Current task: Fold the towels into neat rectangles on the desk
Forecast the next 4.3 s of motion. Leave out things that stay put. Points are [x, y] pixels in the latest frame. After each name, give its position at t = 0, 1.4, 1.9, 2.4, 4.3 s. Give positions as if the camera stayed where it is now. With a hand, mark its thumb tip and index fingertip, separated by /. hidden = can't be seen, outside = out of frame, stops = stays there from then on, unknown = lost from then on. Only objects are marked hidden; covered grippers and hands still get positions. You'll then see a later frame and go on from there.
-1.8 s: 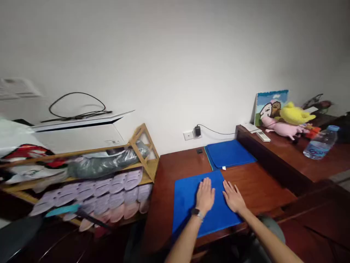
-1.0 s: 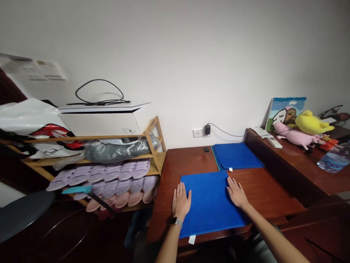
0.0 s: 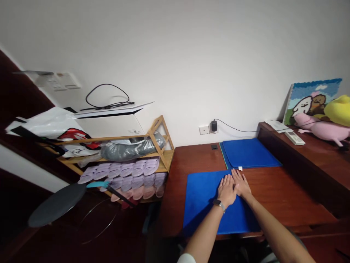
dark blue towel with white tag: [214, 202] [214, 202] [214, 202] [214, 202] [242, 239]
left hand: [238, 186]/[233, 176] [238, 196]/[235, 183] [199, 198]/[194, 187] [208, 200]/[205, 187] [188, 216]/[187, 215]
right hand: [232, 180]/[231, 171] [237, 191]/[235, 181] [238, 190]/[239, 180] [239, 205]/[239, 192] [326, 229]/[314, 217]

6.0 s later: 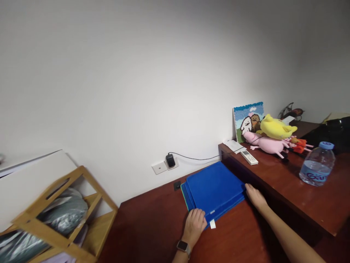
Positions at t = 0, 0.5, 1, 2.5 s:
dark blue towel with white tag: [214, 188] [216, 190] [212, 231] outside
stack of blue and green towels: [211, 194] [212, 196] [208, 240] outside
left hand: [201, 215]/[206, 214] [208, 225]/[207, 224] unknown

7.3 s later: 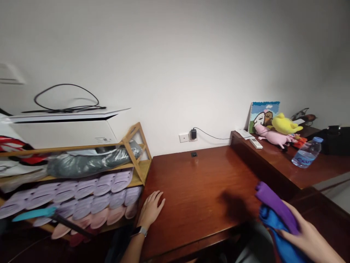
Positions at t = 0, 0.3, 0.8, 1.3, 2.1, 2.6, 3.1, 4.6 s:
purple and dark blue towel bundle: hidden [193, 165] [167, 159] stops
light blue stained towel: hidden [195, 174] [171, 165] [169, 166] [184, 201] [184, 204] [184, 201] [195, 206]

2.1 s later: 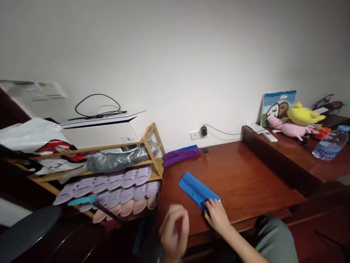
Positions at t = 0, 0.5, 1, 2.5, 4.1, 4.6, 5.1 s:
light blue stained towel: [199, 191] [198, 194] [198, 190] [209, 192] [211, 200] [215, 201] [211, 198]
right hand: [205, 209]/[201, 205] [207, 213]/[203, 210] [209, 214]/[204, 214] [285, 160]/[282, 156] [267, 180]/[264, 181] [249, 169]/[246, 168] [245, 172]/[243, 167]

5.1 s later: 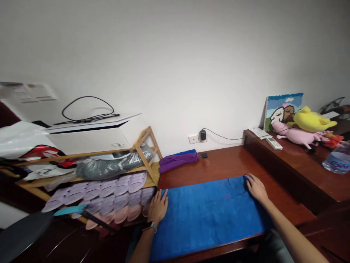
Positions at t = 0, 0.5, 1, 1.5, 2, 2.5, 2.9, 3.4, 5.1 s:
left hand: [166, 198]/[166, 190] [168, 196]/[168, 188] [168, 195]/[168, 187] [168, 195]/[168, 187] [167, 195]/[167, 187] [167, 195]/[166, 187] [231, 193]/[229, 184] [167, 207]/[166, 197] [158, 236]/[156, 222]
right hand: [247, 182]/[245, 176] [216, 186]/[214, 178] [246, 179]/[246, 172] [239, 178]/[239, 171] [213, 189]/[212, 180] [250, 181]/[251, 174] [250, 180]/[251, 174] [251, 181]/[251, 174] [259, 206]/[257, 194]

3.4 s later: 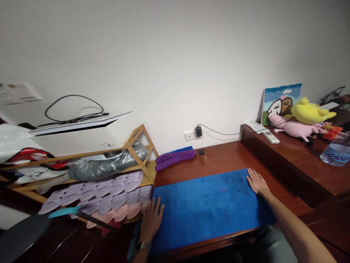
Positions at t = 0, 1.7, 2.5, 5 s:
light blue stained towel: [207, 207] [207, 207] [207, 207] [194, 214]
left hand: [164, 204]/[162, 195] [155, 233]/[153, 220] [156, 207]/[157, 200] [233, 208]/[231, 205]
right hand: [248, 176]/[248, 169] [255, 201]/[254, 189] [247, 176]/[247, 170] [226, 159]/[226, 160]

